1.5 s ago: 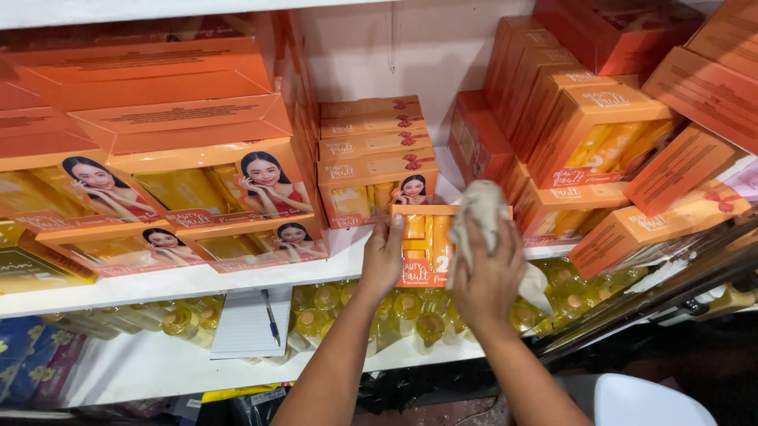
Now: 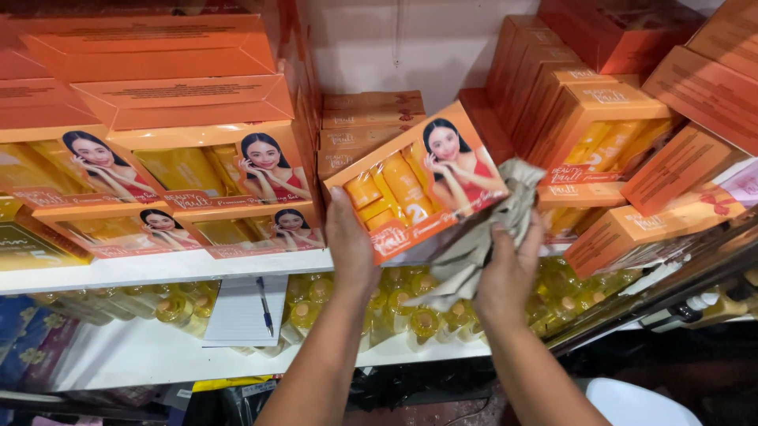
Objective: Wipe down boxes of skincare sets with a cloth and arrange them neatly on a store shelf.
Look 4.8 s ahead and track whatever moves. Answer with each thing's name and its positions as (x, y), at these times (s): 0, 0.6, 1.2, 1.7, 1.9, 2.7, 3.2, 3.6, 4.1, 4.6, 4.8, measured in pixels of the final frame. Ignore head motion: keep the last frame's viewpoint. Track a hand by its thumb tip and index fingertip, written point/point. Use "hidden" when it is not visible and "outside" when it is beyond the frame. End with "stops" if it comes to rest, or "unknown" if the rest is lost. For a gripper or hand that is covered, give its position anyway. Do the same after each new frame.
orange skincare set box: (416, 183) (494, 179) (431, 192) (453, 209) (427, 214) (413, 193) (409, 187) (450, 147) (447, 199) (403, 210) (398, 207)
pale grey cloth: (486, 243) (488, 269) (452, 217) (410, 175) (485, 149) (481, 198) (463, 220) (473, 222) (494, 224) stops
left hand: (331, 192)/(361, 180) (398, 192)/(408, 190) (407, 193)/(398, 170) (406, 223)/(390, 177) (402, 235)/(392, 179) (385, 246)/(370, 175) (395, 239)/(365, 172) (463, 228)/(419, 140) (439, 205)/(393, 132) (385, 232)/(381, 194) (385, 233)/(377, 191)
right hand: (497, 225)/(518, 197) (496, 222)/(551, 187) (435, 271)/(437, 228) (400, 218)/(391, 183) (465, 175)/(469, 146) (477, 226)/(481, 202) (477, 214)/(468, 204) (435, 263)/(465, 182) (487, 241)/(482, 184) (435, 232)/(434, 217) (427, 237)/(429, 208)

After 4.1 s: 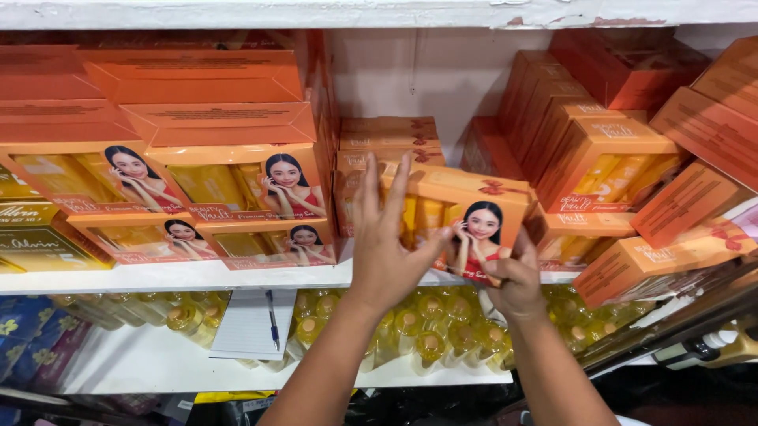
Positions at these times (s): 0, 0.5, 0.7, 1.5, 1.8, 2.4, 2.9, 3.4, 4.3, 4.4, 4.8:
orange skincare set box: (456, 222) (413, 230) (407, 228) (396, 218) stops
orange skincare set box: (628, 66) (628, 66) (628, 66) (628, 66) (628, 66) (628, 66) (628, 66) (628, 66) (654, 53) (654, 52) (625, 63)
left hand: (449, 229)/(406, 157) (394, 252)/(392, 215) (394, 253)/(387, 212) (392, 259)/(380, 210) (400, 259)/(393, 207) (452, 235)/(436, 179) (592, 178)/(574, 102) (631, 112)/(622, 63) (623, 66)/(660, 42) (615, 73)/(658, 40) (589, 81)/(603, 48)
right hand: (495, 266)/(491, 209) (443, 253)/(443, 238) (435, 258)/(439, 229) (412, 243)/(439, 220) (411, 241)/(441, 212) (463, 237)/(502, 185) (610, 178)/(664, 115) (653, 123)/(676, 72) (652, 110)/(667, 63) (646, 109)/(660, 65) (629, 110)/(656, 68)

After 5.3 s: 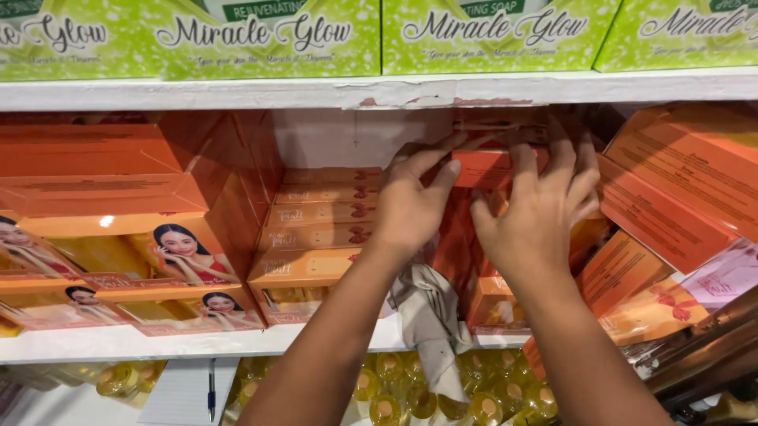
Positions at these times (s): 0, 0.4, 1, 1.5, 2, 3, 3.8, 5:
pale grey cloth: (429, 319) (429, 319) (415, 308) (405, 298) (381, 278) (425, 238) (375, 345) (320, 278)
orange skincare set box: (503, 144) (489, 145) (397, 186) (336, 242) (350, 278) (367, 299) (373, 219) (323, 217)
left hand: (454, 163)/(446, 148) (439, 156)/(434, 147) (348, 231)/(368, 222) (256, 276)/(268, 261) (282, 294)/(290, 273) (287, 318)/(305, 278) (285, 278)/(305, 251) (278, 251)/(334, 234)
right hand: (478, 204)/(516, 150) (471, 197)/(486, 146) (361, 263)/(365, 237) (404, 340)/(412, 293) (381, 326)/(397, 280) (425, 233)/(430, 225) (371, 288)/(403, 258) (305, 313)/(328, 260)

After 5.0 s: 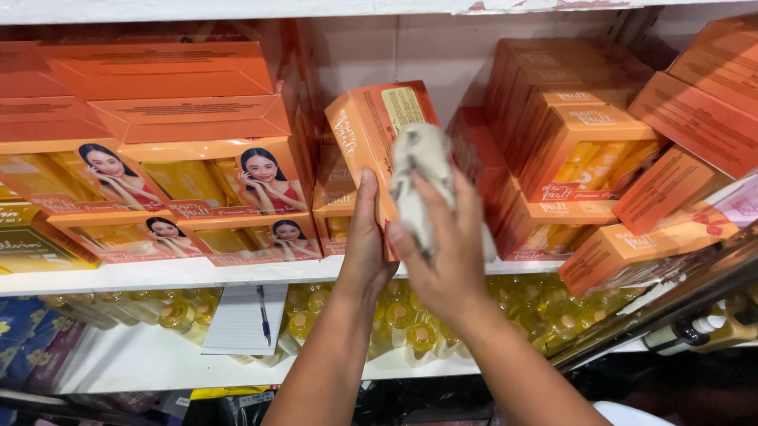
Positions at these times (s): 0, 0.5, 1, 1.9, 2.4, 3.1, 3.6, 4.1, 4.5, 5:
pale grey cloth: (424, 183) (491, 196) (478, 276) (445, 240) stops
orange skincare set box: (385, 148) (416, 184) (403, 189) (422, 122) (385, 120) (378, 122) (374, 119) (380, 114) (373, 91) (382, 88)
left hand: (364, 172)/(405, 159) (362, 181)/(404, 170) (346, 184)/(386, 169) (387, 158)/(337, 126) (358, 143)/(316, 122) (357, 154)/(346, 125) (359, 159)/(342, 124) (360, 160)/(342, 126) (351, 150)/(342, 117) (357, 153)/(350, 128)
right hand: (402, 221)/(422, 172) (483, 191)/(490, 170) (478, 226)/(471, 210) (488, 134)/(477, 130) (433, 130)/(433, 121) (411, 155)/(431, 125) (421, 125)/(435, 122) (426, 137)/(431, 130) (424, 117)/(430, 78) (419, 113)/(428, 92)

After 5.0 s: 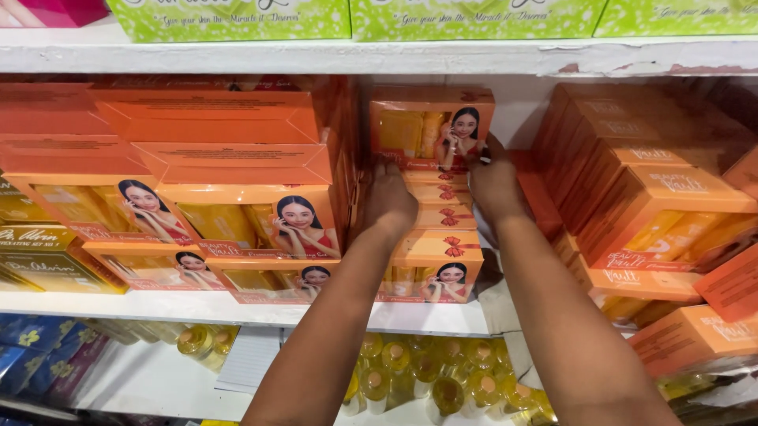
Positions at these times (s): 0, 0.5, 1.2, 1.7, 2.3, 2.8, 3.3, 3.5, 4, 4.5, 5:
orange skincare set box: outside outside outside outside outside outside outside outside outside outside (542, 158)
left hand: (400, 194)/(394, 166) (410, 191)/(394, 161) (414, 193)/(390, 163) (422, 190)/(395, 157) (547, 214)/(519, 138) (715, 220)/(690, 125) outside outside outside outside/(733, 102) (496, 186)/(506, 169)
right hand: (470, 153)/(482, 131) (451, 169)/(465, 143) (428, 187)/(448, 145) (439, 195)/(468, 155) (574, 238)/(623, 175) outside outside outside outside outside (562, 318)/(623, 284)

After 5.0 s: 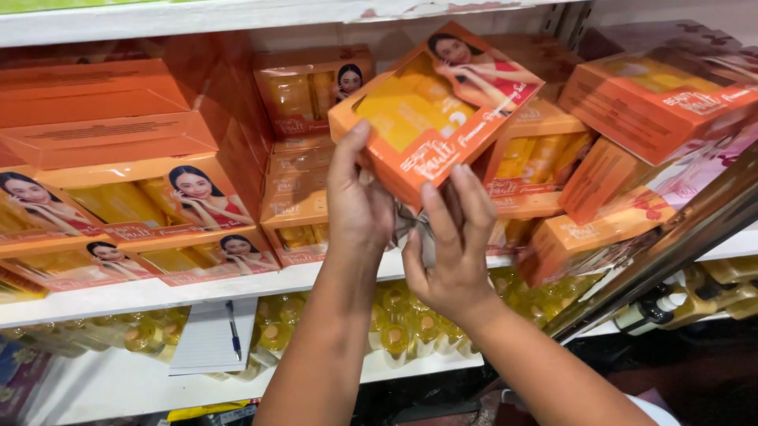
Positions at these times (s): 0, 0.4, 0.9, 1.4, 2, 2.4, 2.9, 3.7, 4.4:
pale grey cloth: (415, 234) (415, 234) (453, 231) (428, 159) (380, 166) (413, 177) (417, 277) (401, 177) (442, 262)
orange skincare set box: (436, 112) (370, 158) (366, 191) (383, 217) (378, 235) (383, 244) (366, 206) (384, 185) (384, 214)
left hand: (355, 130)/(375, 118) (266, 177)/(301, 158) (251, 188)/(280, 182) (297, 201)/(317, 194) (335, 230)/(329, 202) (307, 246)/(310, 208) (234, 222)/(281, 191) (297, 212)/(335, 195) (280, 236)/(309, 200)
right hand: (417, 230)/(432, 188) (425, 248)/(430, 207) (451, 235)/(462, 210) (406, 209)/(399, 165) (398, 187)/(383, 160) (427, 194)/(411, 177) (448, 219)/(436, 207) (368, 232)/(392, 188) (429, 208)/(431, 166)

